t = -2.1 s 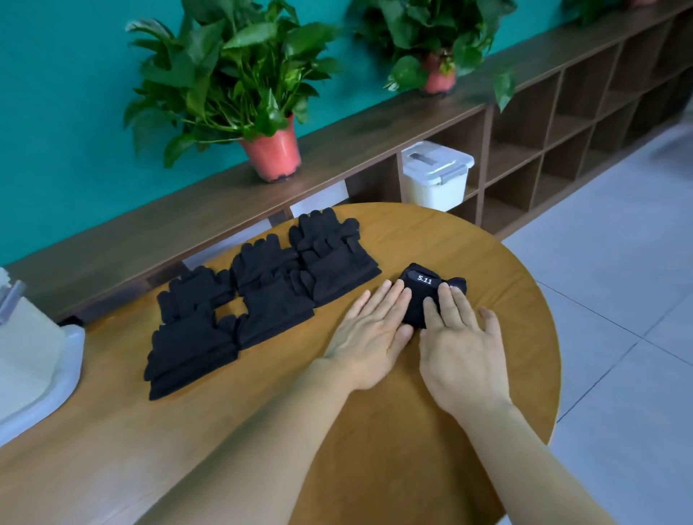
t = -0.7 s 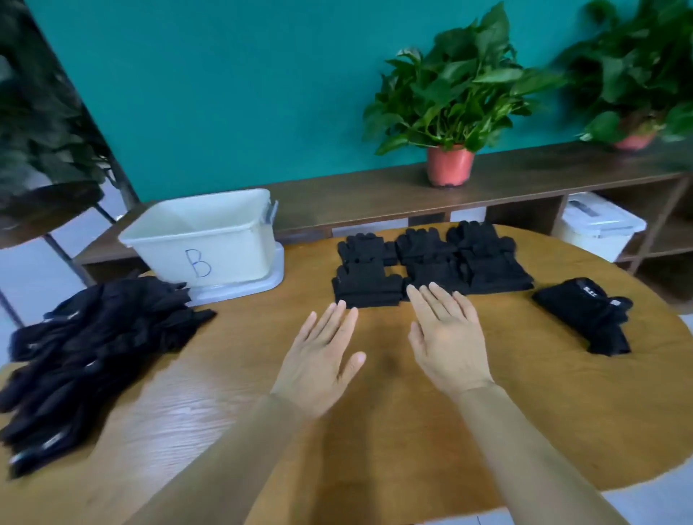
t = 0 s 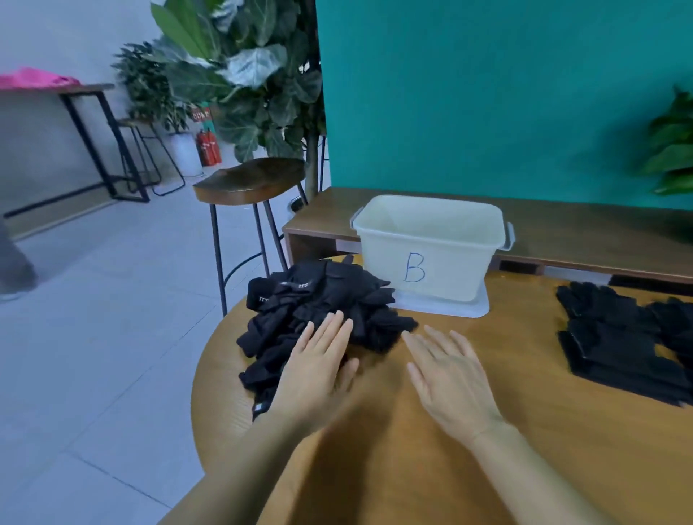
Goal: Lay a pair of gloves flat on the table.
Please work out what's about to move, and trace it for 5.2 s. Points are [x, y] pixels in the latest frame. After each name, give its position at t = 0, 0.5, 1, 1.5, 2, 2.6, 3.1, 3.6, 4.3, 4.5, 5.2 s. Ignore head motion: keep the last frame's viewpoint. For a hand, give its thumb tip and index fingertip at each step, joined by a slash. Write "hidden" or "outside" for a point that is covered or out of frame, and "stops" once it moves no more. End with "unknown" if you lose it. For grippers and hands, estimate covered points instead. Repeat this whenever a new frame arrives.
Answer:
black fingerless glove: [349, 290] [349, 290] [356, 306] [445, 402] [446, 406] [508, 365] [575, 361] [606, 369] [553, 388] [526, 438] [524, 452]
left hand: [357, 353]/[350, 318] [330, 292]/[324, 269] [325, 293]/[328, 277] [408, 351]/[409, 327] [451, 364]/[446, 334] [493, 349]/[488, 341] [551, 320]/[551, 313] [632, 356]/[635, 357] [530, 386]/[535, 382] [492, 485]/[512, 476] [532, 485]/[504, 414]
right hand: [415, 361]/[411, 341] [362, 321]/[349, 285] [390, 321]/[381, 311] [517, 415]/[491, 394] [468, 374]/[490, 367] [520, 349]/[523, 337] [604, 322]/[614, 338] [647, 320]/[630, 355] [583, 409]/[572, 407] outside/[555, 493] [534, 477]/[541, 425]

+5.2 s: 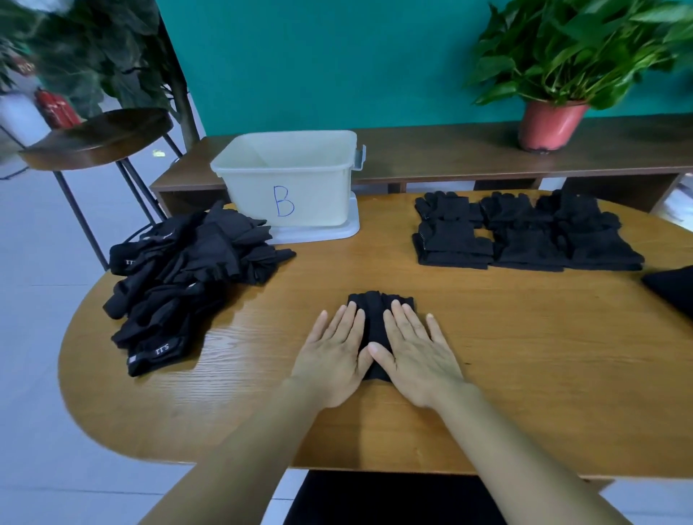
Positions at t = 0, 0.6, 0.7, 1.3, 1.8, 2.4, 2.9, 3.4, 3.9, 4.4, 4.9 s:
black fingerless glove: [211, 252] [211, 252] [211, 252] [211, 252] [206, 250] [290, 255] [368, 264] [391, 275] [389, 255] [379, 242] [380, 262]
left hand: [371, 348]/[360, 306] [277, 318]/[273, 283] [247, 308]/[248, 280] [183, 263]/[188, 254] [191, 272]/[193, 259] [266, 241]/[252, 216] [354, 238]/[361, 227] [373, 250]/[382, 250] [368, 249]/[375, 236] [355, 239]/[364, 228] [358, 265]/[366, 254]
right hand: [375, 343]/[388, 307] [326, 294]/[336, 267] [306, 287]/[312, 258] [216, 247]/[224, 236] [216, 239]/[205, 222] [304, 224]/[284, 205] [396, 240]/[389, 233] [405, 242]/[408, 249] [407, 224]/[417, 236] [399, 225]/[403, 234] [401, 251]/[399, 258]

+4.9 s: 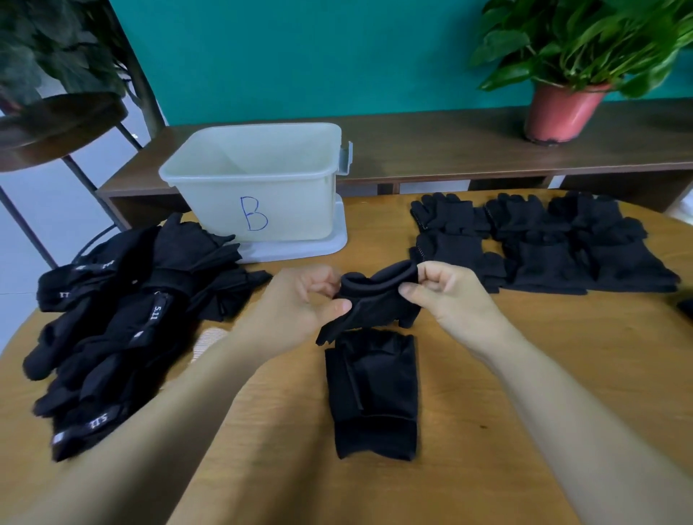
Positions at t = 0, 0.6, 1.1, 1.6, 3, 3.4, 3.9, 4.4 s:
black fingerless glove: [374, 394] [374, 394] [374, 394] [374, 394] [374, 394] [380, 409] [377, 454] [379, 443]
black fingerless glove: [374, 301] [375, 379] [374, 381] [375, 380] [371, 392] [376, 391] [374, 430] [376, 433]
left hand: [346, 305]/[356, 293] [337, 413]/[354, 397] [335, 412]/[350, 408] [373, 339]/[364, 303] [339, 467]/[323, 383] [354, 456]/[356, 409] outside/[368, 458] [358, 499]/[365, 454]
right hand: [401, 285]/[398, 293] [413, 416]/[396, 397] [423, 416]/[396, 402] [389, 357]/[390, 311] [413, 424]/[421, 361] [396, 467]/[396, 374] [407, 494]/[382, 450] [401, 476]/[389, 449]

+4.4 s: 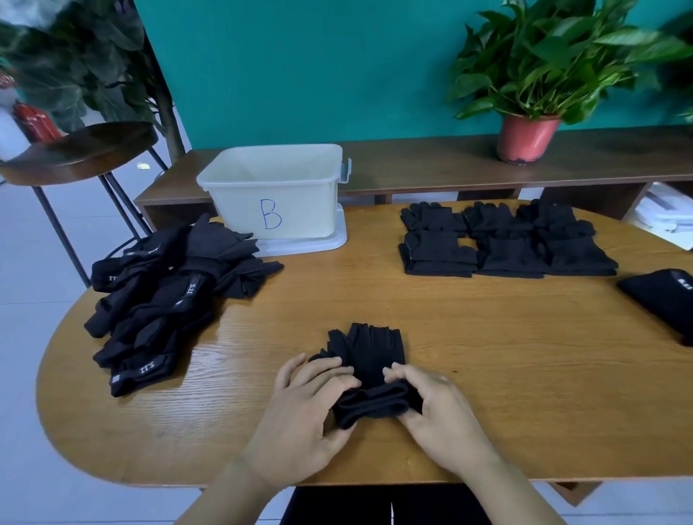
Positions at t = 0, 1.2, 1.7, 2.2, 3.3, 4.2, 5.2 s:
black fingerless glove: [374, 405] [367, 346] [359, 361] [438, 353] [615, 308] [638, 301] [638, 301]
black fingerless glove: [368, 371] [367, 333] [359, 352] [442, 345] [618, 304] [640, 297] [640, 297]
left hand: [354, 419]/[359, 385] [343, 329]/[337, 311] [359, 426]/[347, 393] [420, 374]/[427, 336] [593, 319]/[602, 293] [552, 316]/[541, 277] [199, 285]/[204, 256]
right hand: [388, 406]/[378, 382] [395, 324]/[400, 308] [385, 375]/[379, 371] [462, 382]/[457, 370] [634, 344]/[632, 328] [604, 330]/[596, 306] [284, 286]/[275, 267]

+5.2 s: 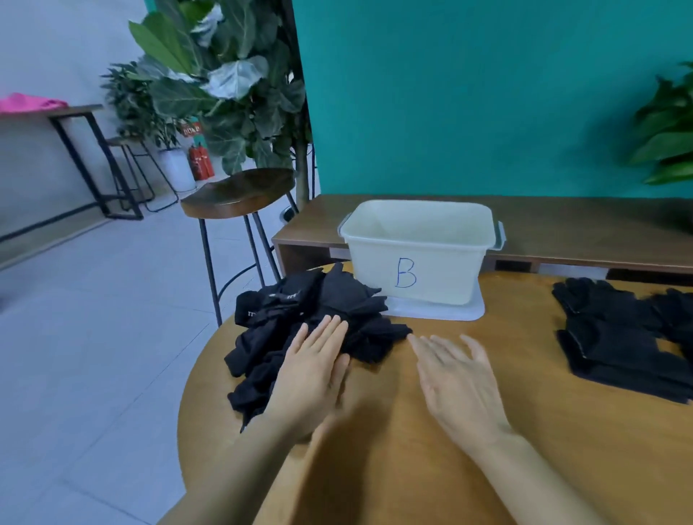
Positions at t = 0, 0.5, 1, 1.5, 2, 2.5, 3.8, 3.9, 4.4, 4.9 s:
black fingerless glove: [349, 298] [349, 298] [344, 296] [360, 321] [383, 351] [387, 349] [586, 411] [608, 430] [605, 398] outside
left hand: [344, 351]/[345, 314] [336, 320]/[344, 298] [333, 327]/[340, 323] [342, 340]/[350, 324] [357, 354]/[366, 319] [369, 317]/[376, 306] [558, 346]/[572, 362] [593, 360]/[595, 388] [585, 404]/[590, 407] outside
right hand: [429, 366]/[417, 339] [367, 338]/[361, 315] [361, 336]/[358, 334] [369, 340]/[362, 337] [397, 347]/[386, 333] [401, 327]/[398, 317] [646, 343]/[635, 375] [668, 366]/[663, 402] [659, 426]/[645, 421] outside

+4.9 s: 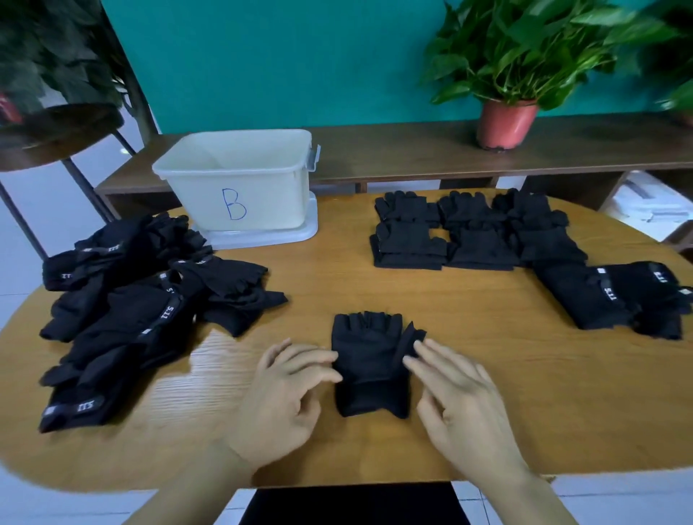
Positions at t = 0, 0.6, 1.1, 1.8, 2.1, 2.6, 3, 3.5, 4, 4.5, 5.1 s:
black fingerless glove: [225, 278] [225, 278] [225, 278] [225, 278] [225, 278] [209, 277] [219, 272] [190, 227] [242, 245] [314, 277] [370, 264]
left hand: [316, 393]/[341, 379] [374, 370]/[353, 318] [358, 382]/[342, 328] [236, 332]/[235, 287] [177, 281]/[174, 251] [159, 269]/[163, 239] [157, 272]/[161, 241] [151, 220]/[142, 218] [199, 212]/[218, 200] [277, 253]/[290, 246] [344, 237]/[350, 249]
right hand: [425, 389]/[405, 360] [379, 365]/[386, 318] [372, 374]/[385, 341] [284, 312]/[290, 280] [227, 279]/[230, 254] [198, 284]/[204, 276] [198, 270]/[201, 285] [192, 212]/[181, 220] [238, 210]/[238, 219] [326, 258]/[336, 261] [401, 252]/[396, 259]

